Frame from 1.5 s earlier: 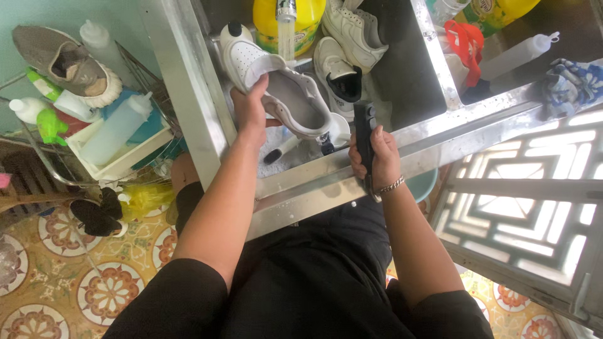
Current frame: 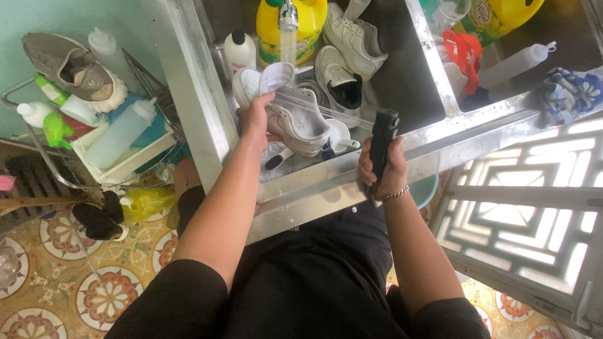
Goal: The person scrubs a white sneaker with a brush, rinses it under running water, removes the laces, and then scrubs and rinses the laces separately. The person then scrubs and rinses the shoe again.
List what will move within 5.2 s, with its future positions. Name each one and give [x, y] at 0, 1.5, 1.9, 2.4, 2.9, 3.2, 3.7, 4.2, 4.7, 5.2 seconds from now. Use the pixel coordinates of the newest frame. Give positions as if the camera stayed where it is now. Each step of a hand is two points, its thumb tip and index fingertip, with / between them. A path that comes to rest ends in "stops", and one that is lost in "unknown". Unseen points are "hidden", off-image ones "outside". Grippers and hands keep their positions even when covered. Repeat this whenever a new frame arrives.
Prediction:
white sneaker without laces: [281, 108] [279, 109] [277, 109] [275, 107] [274, 105] [274, 105] [274, 100] [273, 94] stops
black handheld spray nozzle: [381, 148] [375, 146] [377, 144] [375, 144] [373, 144] [373, 143] [372, 143] [370, 143] [362, 144] [362, 143]
left hand: [271, 92]/[252, 105] [269, 97]/[268, 105] [274, 101]/[246, 107] [273, 99]/[245, 106] [272, 99]/[246, 106] [272, 99]/[246, 106] [271, 98]/[246, 102] [271, 96]/[247, 97] stops
right hand: [406, 138]/[368, 148] [396, 135]/[363, 145] [396, 133]/[365, 143] [391, 129]/[362, 142] [388, 129]/[361, 143] [390, 130]/[361, 143] [388, 129]/[361, 143] [384, 129]/[358, 142] [372, 126]/[353, 145] [372, 126]/[353, 145]

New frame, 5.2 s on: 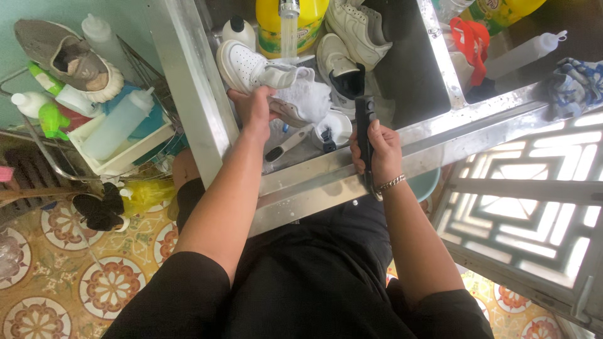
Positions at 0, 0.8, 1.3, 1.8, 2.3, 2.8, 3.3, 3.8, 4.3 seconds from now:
white sneaker without laces: [274, 83] [275, 81] [278, 90] [280, 92] [278, 90] [278, 90] [279, 93] [288, 75] [330, 67]
black handheld spray nozzle: [365, 137] [362, 137] [368, 137] [374, 139] [432, 145] [500, 197] hidden hidden hidden
left hand: [271, 89]/[245, 83] [271, 89]/[245, 80] [272, 88]/[254, 95] [273, 89]/[255, 94] [274, 91]/[254, 94] [274, 91]/[253, 92] [272, 94]/[254, 96] [283, 87]/[265, 50] [308, 85]/[300, 32]
right hand: [376, 119]/[355, 138] [373, 120]/[352, 141] [386, 123]/[357, 140] [393, 132]/[362, 140] [401, 147]/[414, 141] [509, 182]/[490, 189] [434, 198]/[433, 209] [338, 80]/[333, 72] [313, 81]/[330, 53]

